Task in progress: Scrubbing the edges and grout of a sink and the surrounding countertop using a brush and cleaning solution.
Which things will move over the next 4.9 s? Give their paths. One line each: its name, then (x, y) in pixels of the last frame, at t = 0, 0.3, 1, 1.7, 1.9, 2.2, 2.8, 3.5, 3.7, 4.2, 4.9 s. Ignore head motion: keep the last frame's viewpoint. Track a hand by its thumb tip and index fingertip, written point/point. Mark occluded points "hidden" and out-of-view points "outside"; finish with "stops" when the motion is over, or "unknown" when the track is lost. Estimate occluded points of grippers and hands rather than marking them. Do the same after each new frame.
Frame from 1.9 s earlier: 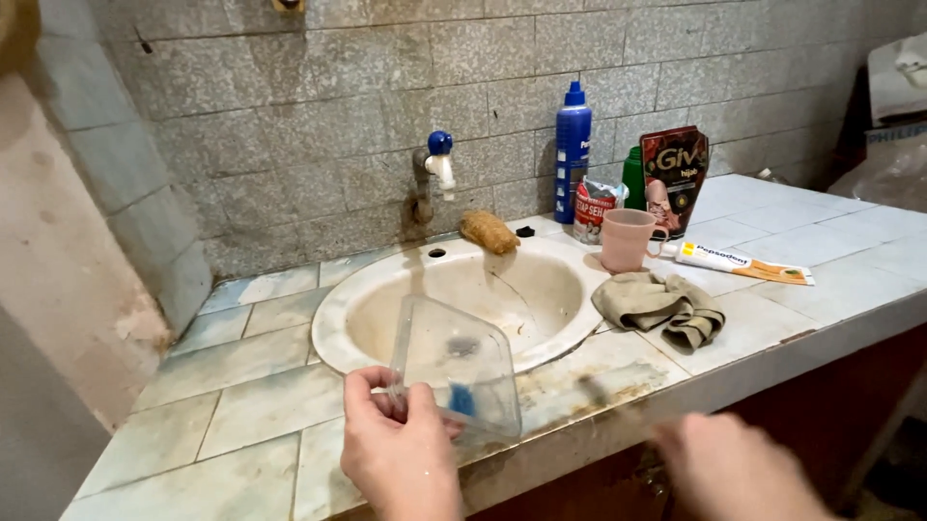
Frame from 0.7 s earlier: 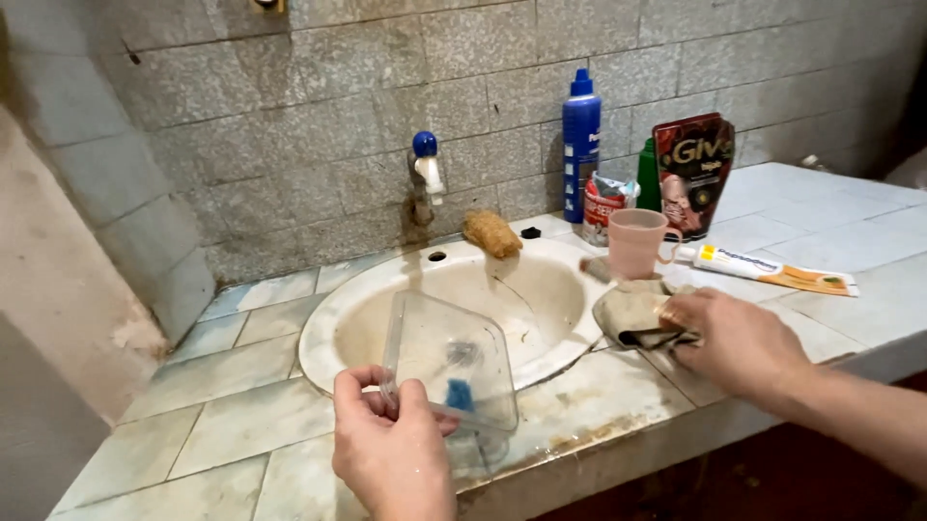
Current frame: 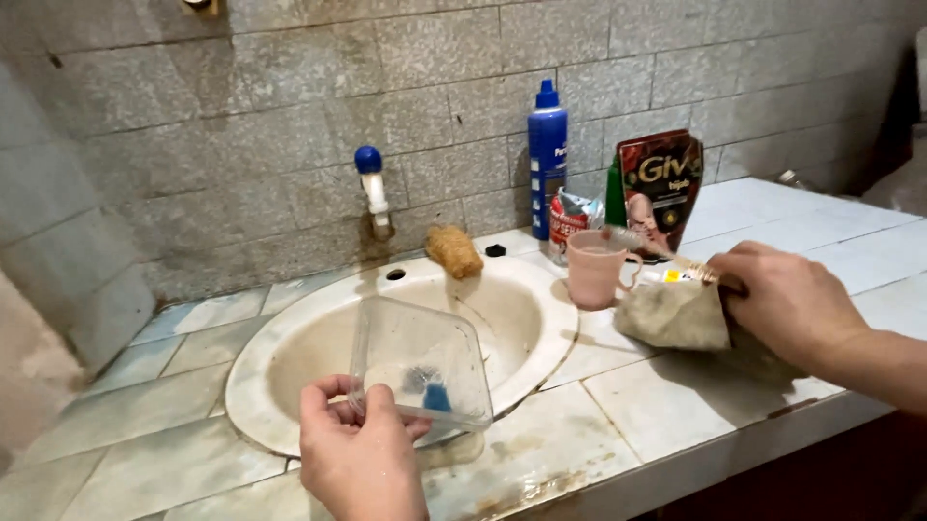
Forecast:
clear plastic container: (420, 365) (428, 363) (343, 416) (313, 431) (308, 419) (289, 424) (213, 445) (161, 482) (160, 480) (178, 492) (179, 513)
clear-handled toothbrush: (669, 258) (643, 300) (573, 417) (388, 458) (373, 483) (562, 471) (584, 453) outside (581, 514) outside outside
olive-beige cloth: (692, 318) (695, 328) (720, 344) stops
left hand: (382, 385)/(361, 383) (387, 380)/(367, 384) (285, 431)/(265, 432) (265, 433)/(250, 427) (257, 437)/(239, 427) (232, 440)/(213, 438) (148, 477)/(127, 469) (92, 518)/(73, 509) (90, 516)/(69, 508) outside/(89, 515) outside
right hand: (718, 338)/(697, 304) (715, 360)/(692, 302) (587, 441)/(585, 425) (411, 462)/(407, 450) (404, 482)/(407, 478) (605, 498)/(603, 477) (618, 486)/(601, 455) outside outside outside outside

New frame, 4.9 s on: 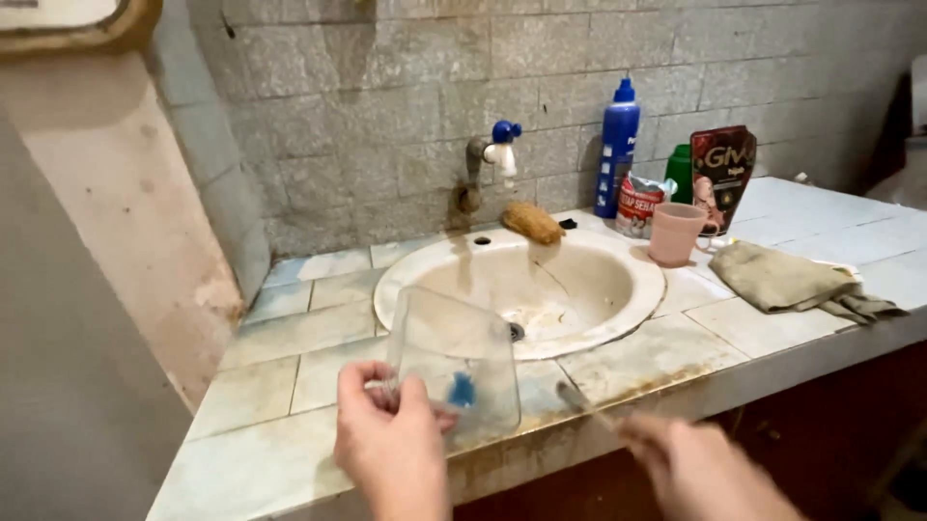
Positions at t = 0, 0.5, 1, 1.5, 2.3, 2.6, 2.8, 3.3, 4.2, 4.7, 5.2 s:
clear plastic container: (455, 360) (482, 368) (495, 368) (483, 353) (477, 347) (462, 353) (474, 343) (469, 339) (373, 363) (321, 376) (327, 397)
clear-handled toothbrush: (601, 418) (652, 395) (632, 400) (650, 384) (607, 391) (633, 419) (605, 380) (596, 399) (551, 458) (488, 440) (507, 411)
left hand: (411, 374)/(391, 371) (443, 385)/(423, 384) (450, 384)/(428, 380) (439, 367)/(421, 367) (436, 368)/(417, 360) (419, 369)/(399, 367) (436, 365)/(418, 359) (433, 359)/(415, 351) (328, 380)/(309, 374) (274, 400)/(255, 396) (275, 418)/(257, 414)
right hand: (657, 429)/(642, 415) (667, 425)/(650, 409) (677, 403)/(656, 393) (670, 414)/(646, 396) (631, 418)/(623, 404) (658, 442)/(658, 437) (628, 396)/(633, 408) (620, 412)/(631, 428) (581, 498)/(585, 487) (532, 432)/(538, 427) (528, 385)/(531, 388)

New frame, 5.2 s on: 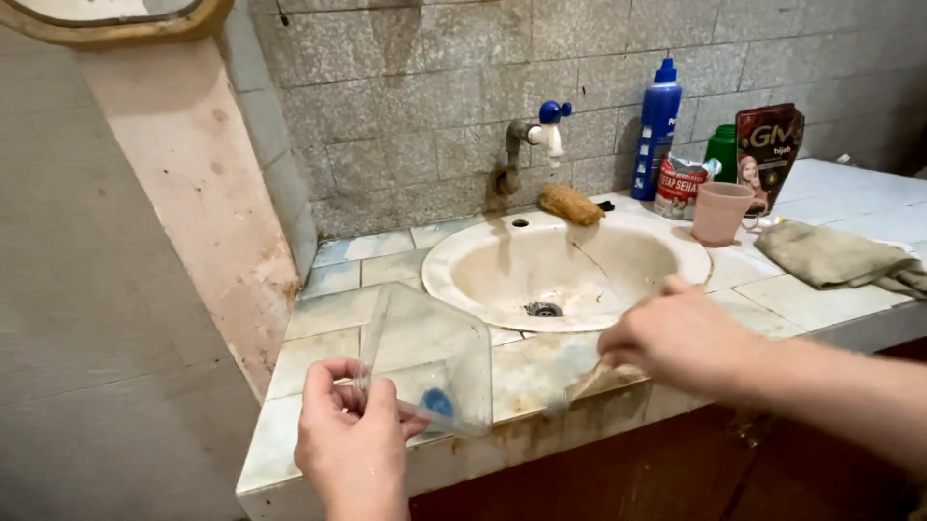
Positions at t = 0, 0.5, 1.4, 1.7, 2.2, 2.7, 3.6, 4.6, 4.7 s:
clear plastic container: (427, 360) (523, 336) (340, 372) (345, 368) (347, 370) (415, 361) (476, 348) (613, 302) (626, 303)
clear-handled toothbrush: (591, 381) (567, 359) (574, 400) (530, 417) (568, 409) (620, 419) (630, 388) (770, 342) (806, 333)
left hand: (383, 377)/(366, 373) (480, 338)/(468, 328) (291, 395)/(268, 394) (295, 396)/(272, 394) (299, 397)/(283, 397) (373, 385)/(355, 382) (442, 376)/(421, 367) (587, 322)/(570, 317) (597, 320)/(580, 313)
right hand: (613, 356)/(613, 360) (588, 346)/(593, 346) (586, 390)/(588, 383) (569, 398)/(572, 390) (604, 402)/(607, 397) (619, 421)/(646, 408) (656, 373)/(669, 358) (789, 319)/(794, 306) (817, 311)/(820, 301)

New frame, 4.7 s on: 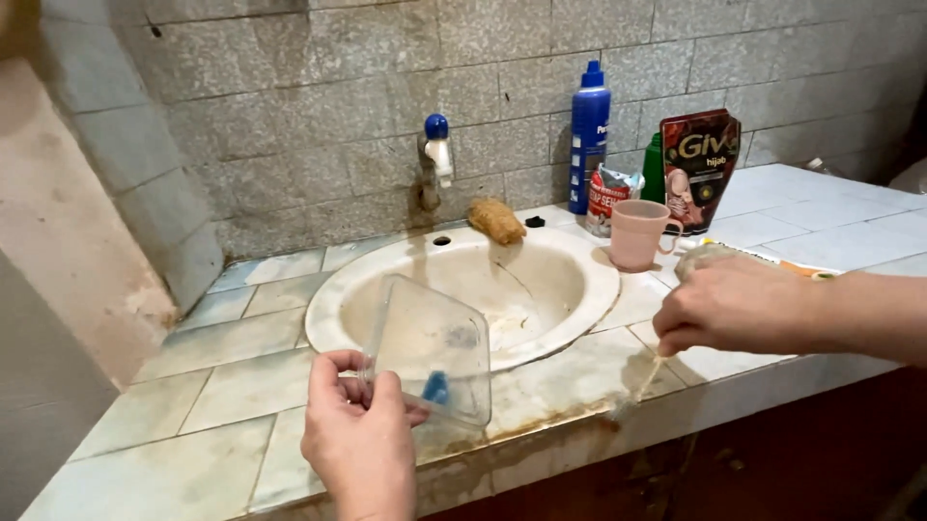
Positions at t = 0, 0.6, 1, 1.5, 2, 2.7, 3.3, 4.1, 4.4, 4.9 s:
clear plastic container: (430, 350) (485, 345) (464, 361) (393, 381) (406, 375) (370, 372) (397, 416) (381, 433) (398, 432) (334, 442)
clear-handled toothbrush: (647, 381) (675, 378) (719, 379) (626, 375) (464, 334) (633, 407) (599, 400) (616, 401) (562, 434) (545, 444)
left hand: (388, 372)/(370, 363) (443, 367)/(427, 359) (422, 385)/(404, 377) (346, 409)/(323, 401) (355, 389)/(334, 392) (322, 395)/(300, 395) (344, 459)/(320, 461) (332, 475)/(301, 481) (344, 466)/(319, 472) (277, 480)/(250, 482)
right hand: (657, 356)/(669, 342) (686, 373)/(704, 353) (722, 364)/(737, 343) (630, 367)/(637, 350) (494, 311)/(503, 308) (644, 391)/(655, 382) (623, 390)/(636, 369) (655, 415)/(662, 425) (606, 455)/(610, 451) (592, 465)/(602, 470)

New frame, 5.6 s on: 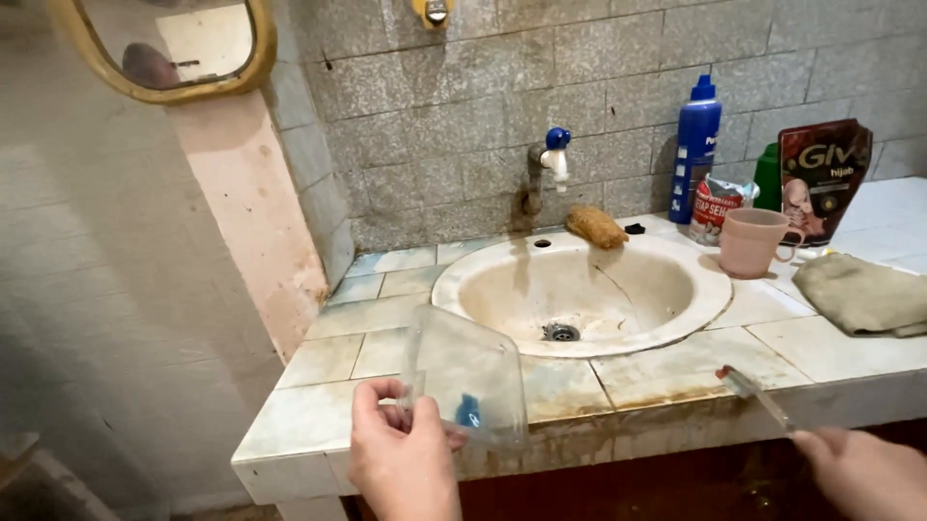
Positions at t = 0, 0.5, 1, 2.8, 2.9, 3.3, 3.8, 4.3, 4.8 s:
clear plastic container: (463, 376) (506, 356) (529, 346) (379, 320) (366, 320) (355, 328) (330, 342) (388, 357) (404, 366)
clear-handled toothbrush: (772, 408) (722, 426) hidden hidden (564, 421) (505, 431) (444, 450) (531, 425) (560, 425)
left hand: (424, 395)/(405, 393) (467, 374)/(445, 368) (491, 362)/(471, 359) (344, 340)/(328, 339) (334, 342)/(317, 340) (317, 348)/(302, 345) (295, 362)/(278, 360) (351, 381)/(335, 375) (372, 397)/(355, 391)
right hand: (791, 430)/(805, 449) (743, 432)/(753, 447) unknown

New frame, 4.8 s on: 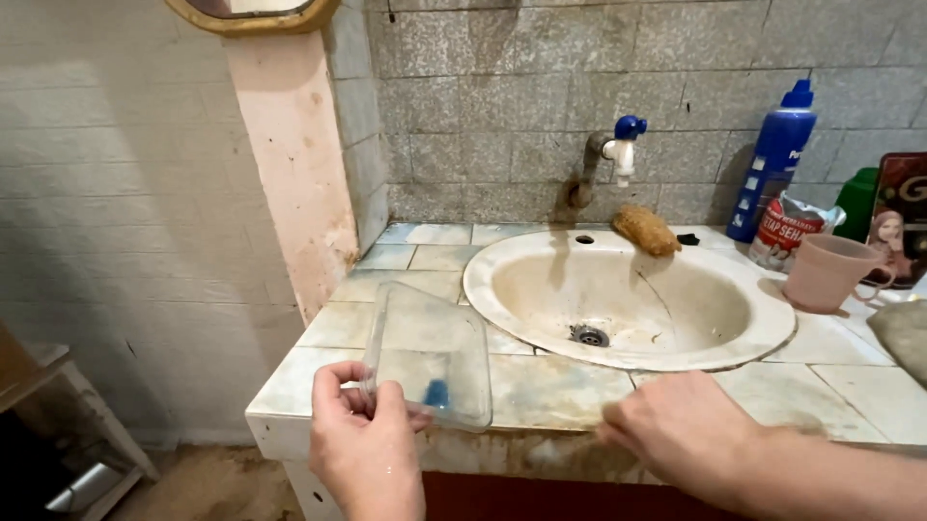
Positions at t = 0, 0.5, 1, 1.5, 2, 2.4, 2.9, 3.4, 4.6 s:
clear plastic container: (429, 356) (457, 353) (485, 349) (524, 343) (546, 339) (545, 347) (537, 349) (460, 333) (313, 321)
clear-handled toothbrush: (582, 444) (644, 451) (664, 443) (719, 447) (773, 459) (699, 443) (680, 445) (585, 434) (524, 443)
left hand: (391, 383)/(374, 374) (422, 382)/(403, 373) (450, 378)/(433, 367) (486, 370)/(467, 357) (507, 364)/(489, 348) (505, 372)/(487, 359) (495, 370)/(475, 358) (415, 355)/(397, 345) (271, 346)/(250, 335)
right hand: (624, 445)/(652, 436) (684, 455)/(718, 449) (687, 443)/(721, 440) (752, 438)/(782, 436) (793, 445)/(817, 444) (737, 436)/(765, 430) (723, 441)/(749, 433) (617, 431)/(651, 420) (530, 428)/(559, 421)

